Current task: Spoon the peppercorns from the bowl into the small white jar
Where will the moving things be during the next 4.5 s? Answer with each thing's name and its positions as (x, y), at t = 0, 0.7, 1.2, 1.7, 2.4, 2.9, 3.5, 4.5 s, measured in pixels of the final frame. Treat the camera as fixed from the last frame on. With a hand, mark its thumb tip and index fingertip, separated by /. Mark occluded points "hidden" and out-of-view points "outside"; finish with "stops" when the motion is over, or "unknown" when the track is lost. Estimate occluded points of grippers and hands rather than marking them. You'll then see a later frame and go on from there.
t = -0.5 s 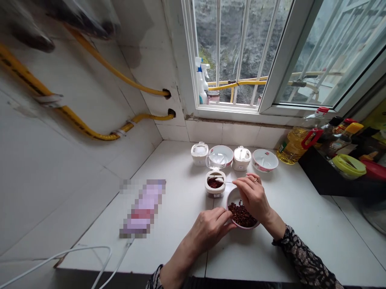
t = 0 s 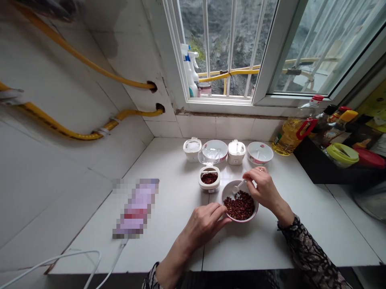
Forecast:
small white plastic spoon: (239, 185) (237, 190) (226, 171) (217, 179) (239, 178) (239, 196) (235, 193) (232, 195)
right hand: (247, 177)/(242, 182) (248, 178)/(243, 182) (240, 171)/(237, 171) (231, 177)/(221, 178) (250, 168)/(245, 172) (240, 187)/(235, 191) (240, 180)/(235, 186) (237, 182)/(233, 188)

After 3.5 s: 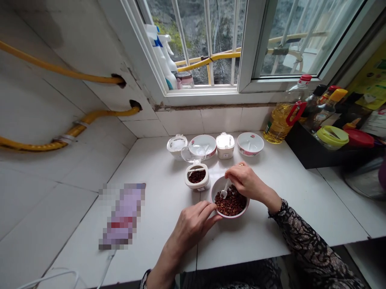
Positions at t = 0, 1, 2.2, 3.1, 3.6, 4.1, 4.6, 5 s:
small white plastic spoon: (226, 188) (223, 191) (206, 172) (225, 184) (225, 184) (210, 169) (224, 172) (225, 188)
right hand: (230, 175)/(225, 181) (227, 176)/(223, 183) (219, 171)/(214, 173) (231, 176)/(226, 181) (234, 173)/(231, 177) (225, 166)/(220, 166) (237, 165)/(231, 167) (231, 178)/(226, 184)

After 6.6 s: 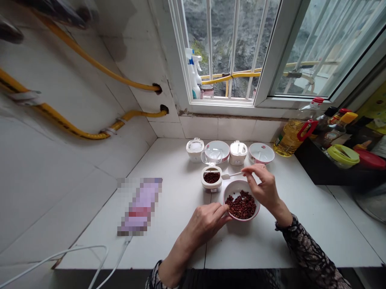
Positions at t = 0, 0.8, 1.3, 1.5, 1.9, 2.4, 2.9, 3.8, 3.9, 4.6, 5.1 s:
small white plastic spoon: (232, 175) (236, 189) (234, 193) (238, 190) (230, 174) (238, 179) (236, 192) (238, 189) (237, 185) (241, 183) (235, 194)
right hand: (246, 172)/(241, 173) (246, 179)/(241, 183) (244, 183)/(239, 187) (248, 180)/(243, 183) (243, 171)/(238, 172) (248, 172)/(243, 175) (245, 181)/(239, 186) (248, 179)/(244, 182) (246, 176)/(243, 178) (250, 173)/(245, 177) (245, 182)/(239, 187)

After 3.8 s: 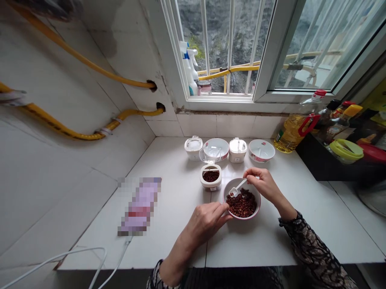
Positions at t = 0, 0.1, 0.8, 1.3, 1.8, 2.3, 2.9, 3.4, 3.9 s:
small white plastic spoon: (238, 187) (236, 183) (240, 182) (235, 192) (238, 184) (218, 174) (234, 194) (237, 192) (237, 192)
right hand: (248, 177)/(244, 180) (246, 174)/(243, 175) (250, 171)/(245, 175) (245, 180)/(239, 185) (247, 174)/(243, 177) (236, 176)/(224, 175) (240, 184)/(236, 189) (245, 181)/(239, 186) (247, 179)/(242, 184)

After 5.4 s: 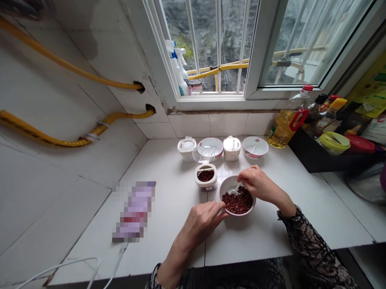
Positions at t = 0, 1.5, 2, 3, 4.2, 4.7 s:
small white plastic spoon: (236, 185) (235, 177) (233, 188) (216, 172) (233, 185) (222, 173)
right hand: (243, 178)/(238, 184) (243, 169)/(238, 173) (241, 178)/(235, 184) (228, 171)/(220, 172) (242, 174)/(238, 179) (235, 167)/(230, 168)

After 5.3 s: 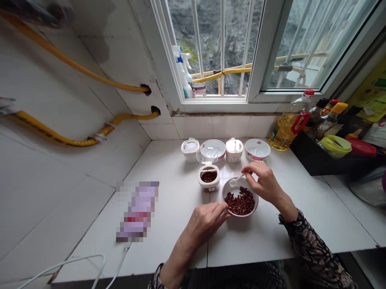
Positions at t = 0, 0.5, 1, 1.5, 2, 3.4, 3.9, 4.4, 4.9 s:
small white plastic spoon: (238, 179) (235, 188) (233, 185) (215, 176) (238, 187) (232, 191) (235, 185) (215, 176) (237, 184)
right hand: (246, 172)/(241, 175) (244, 178)/(238, 182) (242, 176)/(238, 178) (231, 175)/(220, 177) (244, 179)/(240, 184) (242, 181)/(237, 184) (245, 175)/(241, 177) (229, 177)/(218, 177) (242, 176)/(237, 180)

